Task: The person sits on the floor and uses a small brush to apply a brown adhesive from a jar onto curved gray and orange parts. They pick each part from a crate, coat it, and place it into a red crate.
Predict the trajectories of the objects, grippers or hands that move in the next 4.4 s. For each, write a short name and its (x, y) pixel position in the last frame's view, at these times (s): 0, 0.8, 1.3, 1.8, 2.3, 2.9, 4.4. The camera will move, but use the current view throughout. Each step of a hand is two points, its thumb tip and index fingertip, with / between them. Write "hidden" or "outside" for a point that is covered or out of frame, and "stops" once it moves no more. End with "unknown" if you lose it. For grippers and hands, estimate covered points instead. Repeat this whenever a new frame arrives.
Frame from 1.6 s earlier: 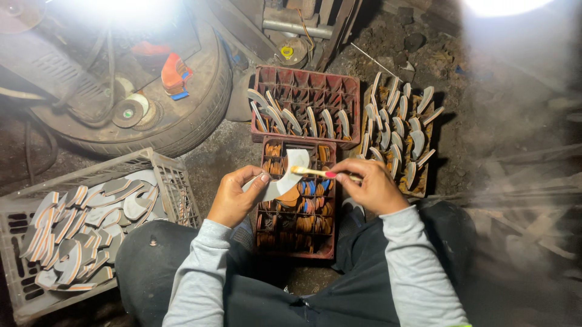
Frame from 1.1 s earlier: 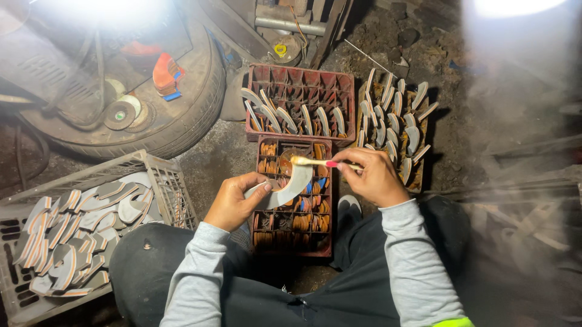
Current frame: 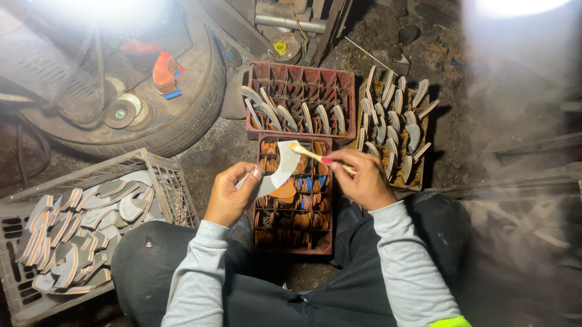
small brush with pink-banded handle: (321, 159) (305, 168) (302, 168) (321, 149) (323, 153) (306, 166) (327, 163)
curved gray part: (283, 172) (272, 165) (272, 165) (288, 176) (258, 156) stops
left hand: (259, 173)/(262, 177) (251, 165)/(255, 167) (252, 165)/(254, 168) (264, 177)/(265, 179) (240, 161)/(244, 162) stops
right hand: (333, 166)/(328, 160) (321, 174)/(314, 168) (319, 175)/(313, 171) (336, 154)/(332, 149) (337, 161)/(334, 156) (318, 173)/(311, 164) (343, 176)/(335, 168)

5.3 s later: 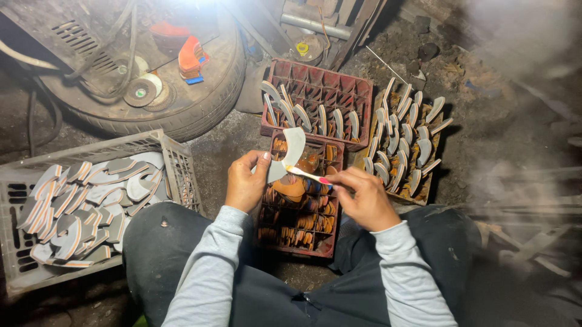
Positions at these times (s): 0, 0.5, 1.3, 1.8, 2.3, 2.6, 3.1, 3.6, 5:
small brush with pink-banded handle: (316, 178) (325, 172) (323, 174) (350, 151) (328, 156) (306, 169) (323, 106) (301, 109) (357, 163)
curved gray part: (289, 158) (291, 157) (292, 158) (300, 169) (282, 140) (296, 157) (331, 97) (308, 102) (300, 104)
left hand: (268, 154)/(271, 157) (267, 154)/(269, 157) (269, 156)/(272, 159) (277, 165)/(283, 169) (279, 167)/(279, 152) (290, 185)/(288, 171) (293, 186)/(288, 175) (302, 196)/(297, 189) (272, 192)/(270, 185)
right hand: (338, 184)/(331, 175) (343, 180)/(336, 171) (345, 181)/(337, 172) (365, 164)/(357, 157) (327, 167)/(327, 165) (304, 181)/(306, 175) (329, 118)/(333, 119) (308, 119)/(313, 115) (359, 173)/(365, 170)

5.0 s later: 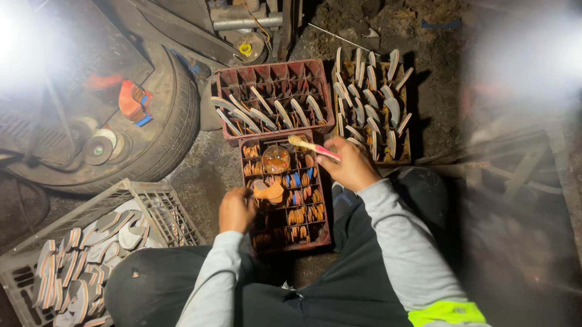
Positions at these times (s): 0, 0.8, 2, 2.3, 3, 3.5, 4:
small brush with pink-banded handle: (316, 148) (285, 161) (300, 186) (304, 190) (270, 178) (274, 168) (278, 174)
curved orange part: (269, 192) (275, 193) (192, 186) (192, 181) (236, 172) (244, 179) (249, 181)
left hand: (252, 199)/(248, 193) (268, 207)/(262, 199) (191, 206)/(198, 186) (194, 203)/(198, 182) (223, 189)/(234, 171) (226, 191)/(242, 175) (230, 193)/(245, 180)
right hand: (321, 157)/(328, 151) (302, 173)/(295, 158) (316, 192)/(313, 182) (327, 191)/(322, 190) (289, 182)/(280, 175) (288, 169)/(285, 168) (292, 170)/(289, 167)

